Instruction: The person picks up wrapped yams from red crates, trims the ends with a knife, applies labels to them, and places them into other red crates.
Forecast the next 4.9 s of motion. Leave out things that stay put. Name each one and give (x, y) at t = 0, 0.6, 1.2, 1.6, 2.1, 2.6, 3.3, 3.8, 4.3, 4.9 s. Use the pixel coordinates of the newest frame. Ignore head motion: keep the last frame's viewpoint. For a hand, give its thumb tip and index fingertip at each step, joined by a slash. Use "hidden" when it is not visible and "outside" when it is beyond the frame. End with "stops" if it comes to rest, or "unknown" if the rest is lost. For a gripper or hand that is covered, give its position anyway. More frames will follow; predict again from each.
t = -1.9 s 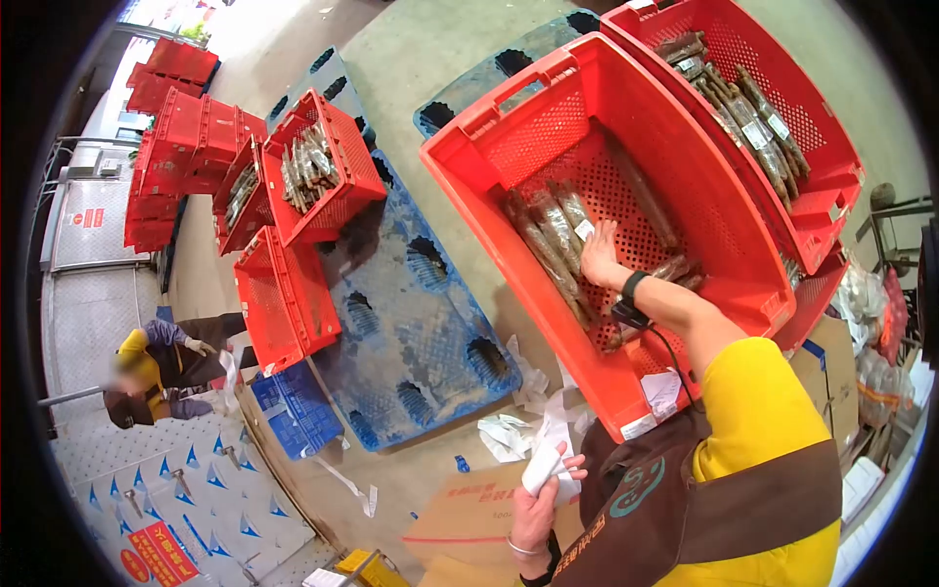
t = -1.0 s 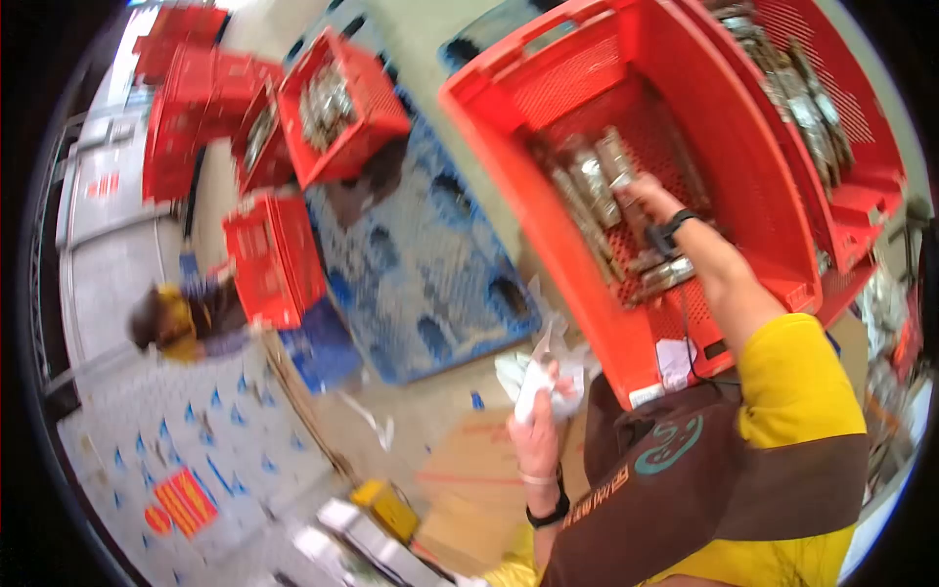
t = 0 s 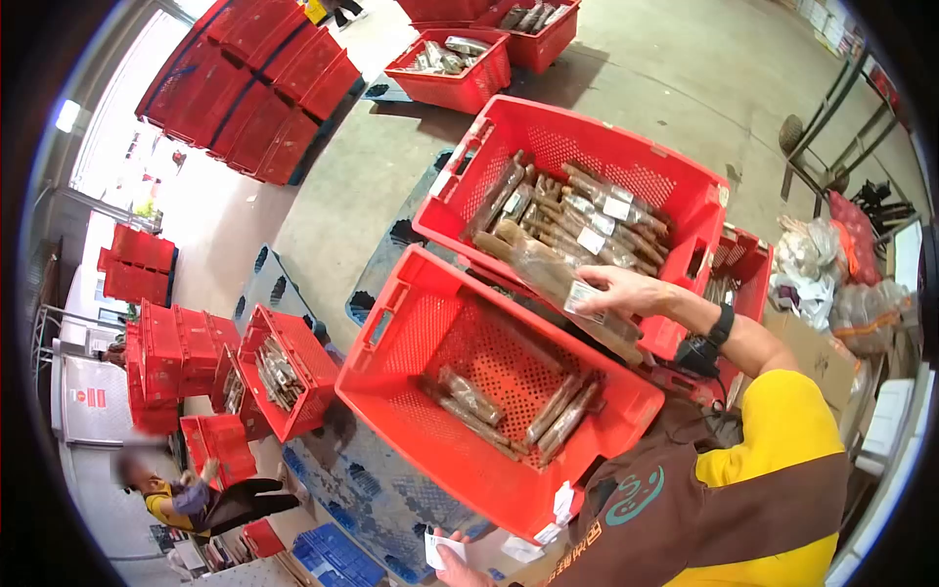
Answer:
roll of white labels: (443, 552) (445, 523) (455, 534) (461, 552) (479, 506) (483, 557) (436, 572) (420, 574) (422, 569) (414, 543)
wrapped yam pack: (565, 291) (590, 269) (595, 240) (613, 182) stops
wrapped yam pack: (471, 395) (471, 395) (471, 395) (471, 395) (471, 395) (471, 395) (471, 395) (474, 391) (457, 408) (497, 399)
white sticker label: (582, 298) (594, 259) (601, 230) (621, 183) hidden hidden hidden hidden hidden hidden
left hand: (438, 548)/(440, 534) (443, 518)/(439, 506) (450, 524)/(445, 515) (460, 548)/(450, 538) (510, 505)/(506, 489) (490, 565)/(502, 558) (443, 572)/(441, 557) (436, 573)/(434, 561) (438, 567)/(440, 555) (442, 536)/(440, 523)
right hand: (577, 310)/(568, 295) (597, 270)/(583, 229) (596, 226)/(587, 239) (620, 184)/(624, 177) (535, 432)/(497, 427) (481, 546)/(481, 547) (470, 422)/(455, 409) (466, 401)/(477, 390) (459, 415)/(460, 402) (503, 406)/(481, 372)

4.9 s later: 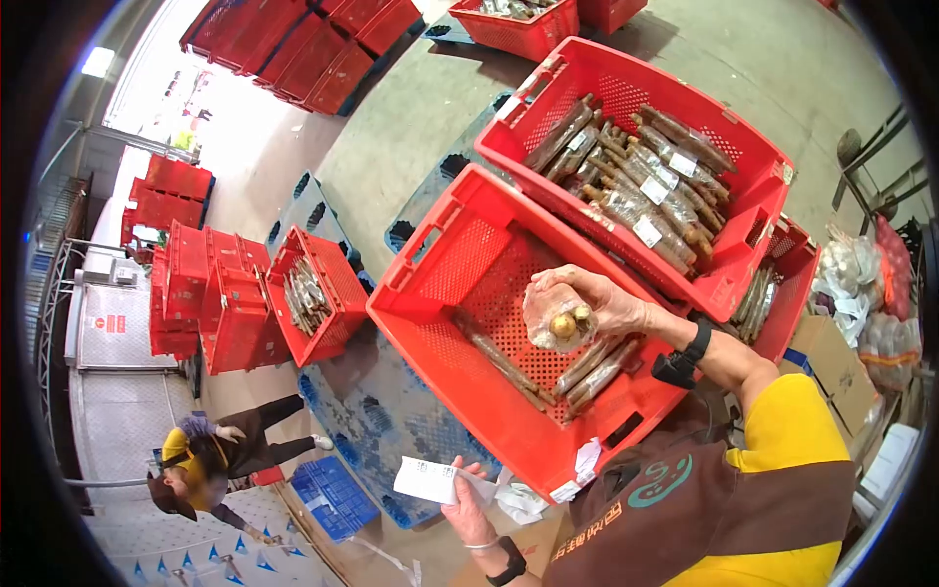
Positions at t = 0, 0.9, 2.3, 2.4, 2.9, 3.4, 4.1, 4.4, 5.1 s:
roll of white labels: (427, 480) (450, 504) (479, 467) (465, 460) (460, 477) (449, 490) (459, 464) (491, 480) (509, 500)
wrapped yam pack: (559, 316) (539, 311) (640, 228) (642, 229) (635, 223) stops
left hand: (460, 475)/(459, 461) (480, 495)/(474, 479) (494, 459)/(490, 449) (494, 452)/(490, 438) (487, 469)/(486, 453) (477, 492)/(483, 478) (479, 476)/(488, 465) (498, 486)/(509, 474) (514, 505)/(522, 493)
right hand: (561, 327)/(543, 286) (554, 279)/(521, 305) (643, 229)/(644, 229) (644, 229)/(651, 222) (639, 236)/(649, 221) (511, 358)/(517, 350) (469, 470)/(447, 459) (490, 469)/(490, 471) (505, 372)/(498, 345)

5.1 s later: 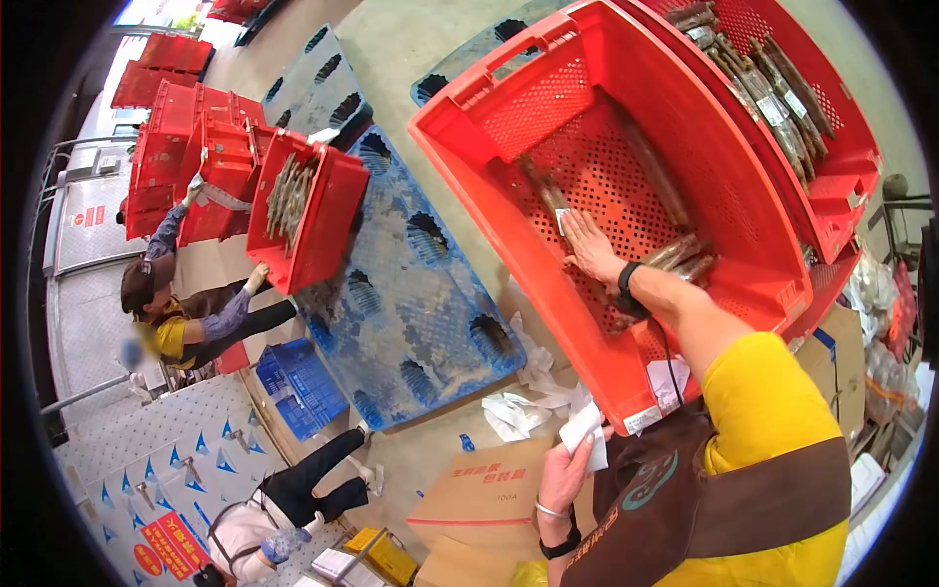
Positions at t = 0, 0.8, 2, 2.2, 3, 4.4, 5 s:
roll of white labels: (582, 427) (560, 439) (496, 491) (481, 508) (483, 491) (613, 461) (526, 405)
long wrapped yam pack: (560, 213) (545, 211) (573, 269) (635, 170) (567, 126) (769, 103) (770, 108)
left hand: (592, 436)/(598, 419) (575, 441)/(576, 422) (508, 491)/(506, 464) (496, 507)/(488, 481) (498, 493)/(491, 461) (617, 455)/(601, 427) (552, 411)/(547, 383)
right hand: (564, 254)/(564, 218) (537, 235)/(566, 217) (589, 312)/(589, 268) (622, 171)/(611, 143) (608, 73)/(568, 90) (767, 62)/(771, 58) (647, 187)/(661, 167)

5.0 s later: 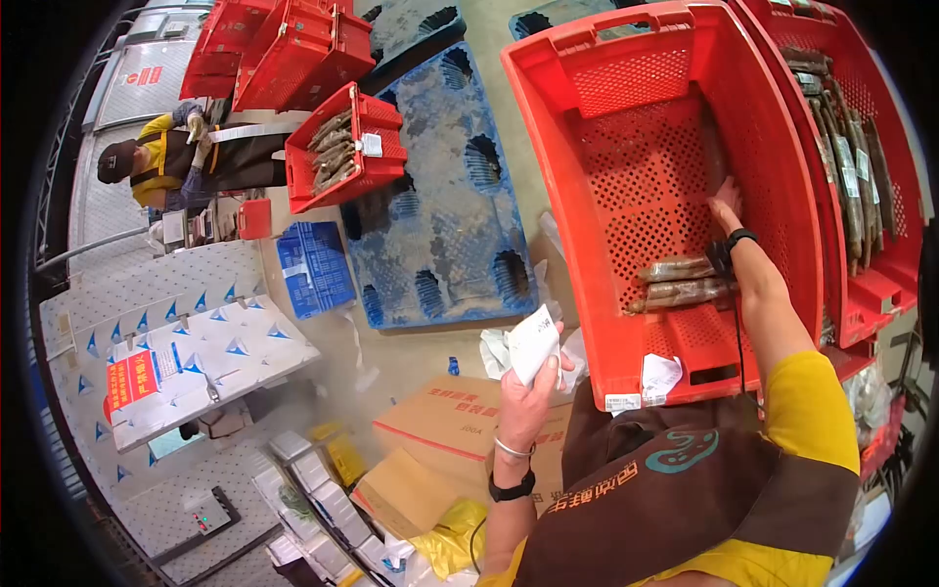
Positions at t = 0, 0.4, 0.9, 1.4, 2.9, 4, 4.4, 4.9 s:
roll of white labels: (531, 343) (543, 331) (599, 349) (599, 375) (540, 382) (555, 474) (518, 452) (561, 482)
long wrapped yam pack: (713, 158) (685, 165) (680, 178) (680, 178) (682, 171) (774, 244) (884, 340) (874, 172)
left hand: (553, 357)/(557, 329) (568, 341)/(575, 322) (612, 348)/(625, 339) (605, 396)/(615, 387) (552, 391)/(557, 369) (569, 477)/(563, 445) (537, 457)/(536, 425) (577, 482)/(565, 448)
right hand: (709, 192)/(729, 181) (668, 192)/(694, 186) (625, 355)/(604, 335) (706, 167)/(703, 168) (663, 187)/(672, 172) (754, 163)/(711, 178) (861, 241)/(830, 240) (857, 182)/(855, 182)

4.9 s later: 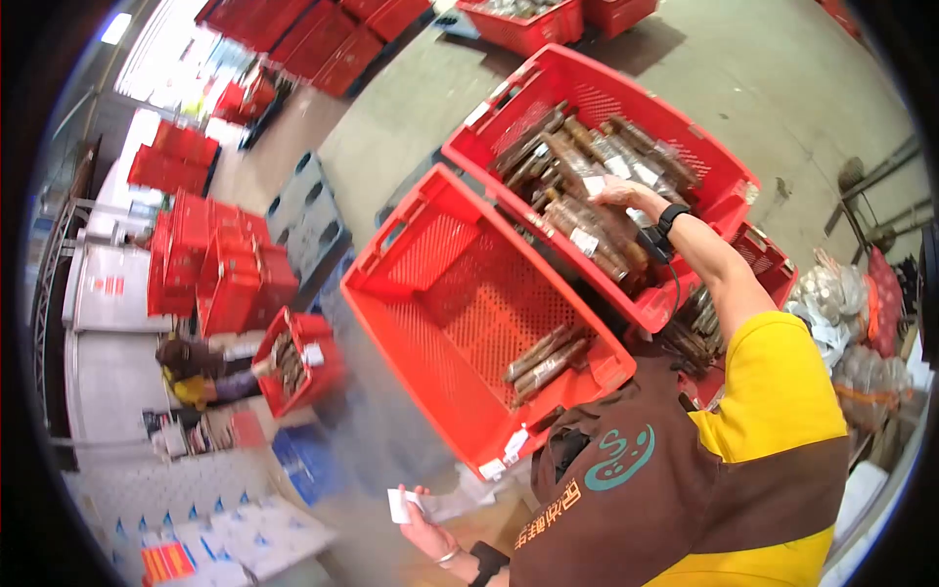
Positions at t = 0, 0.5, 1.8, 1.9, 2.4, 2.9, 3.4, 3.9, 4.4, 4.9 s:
roll of white labels: (402, 505) (323, 549) hidden hidden hidden hidden hidden hidden hidden hidden
red plastic crate: (484, 320) (484, 320) (493, 317) (489, 320) (492, 320) (489, 314) (488, 312) (483, 313) (464, 309) (371, 356)
left hand: (408, 502)/(401, 487) (322, 546)/(312, 530) (455, 506)/(462, 507) (414, 464)/(420, 462) (417, 381)/(389, 368) (412, 362)/(405, 349) (417, 363)/(417, 352) (409, 361)/(411, 347) (355, 278)/(356, 269) (293, 414)/(289, 406)
right hand: (592, 202)/(601, 199) (425, 325)/(411, 303) (565, 403)/(575, 411) (566, 415)/(579, 419) (527, 390)/(534, 374) (572, 398)/(595, 387) (577, 393)/(599, 385) (583, 392)/(609, 385) (549, 410)/(553, 407) (416, 371)/(426, 370)

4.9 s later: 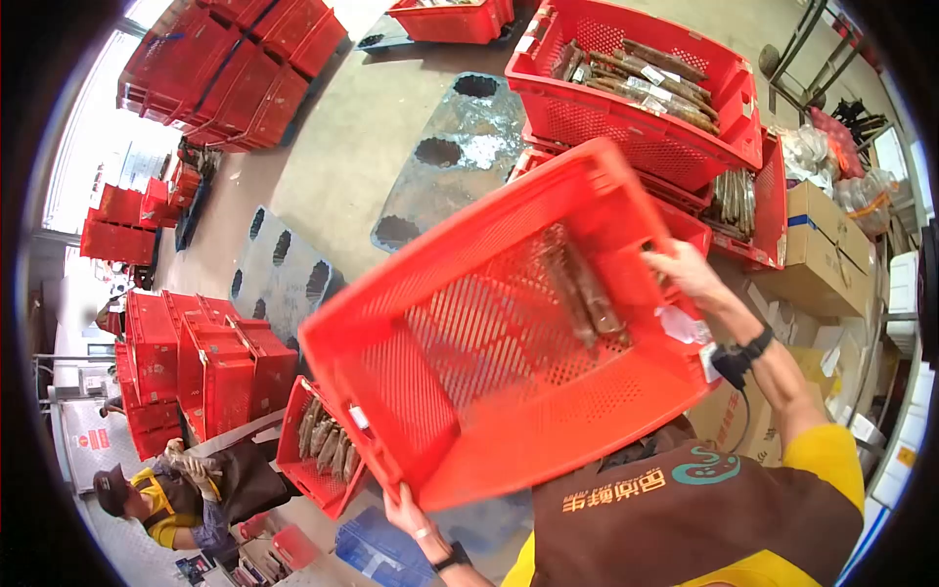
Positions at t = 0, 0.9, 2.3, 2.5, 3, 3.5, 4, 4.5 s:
red plastic crate: (506, 330) (394, 372) (435, 192) (441, 190) stops
left hand: (405, 484)/(390, 475) (407, 529)/(400, 526) (439, 289)/(430, 282) (450, 281)/(450, 278) (441, 276)/(448, 286) (467, 195)/(477, 183) unknown
right hand: (647, 257)/(646, 259) (380, 264)/(391, 264) (468, 203)/(469, 194) (510, 296)/(519, 289) (511, 320)/(509, 324) (582, 396)/(576, 401) (713, 335)/(715, 336) (759, 318)/(758, 324)

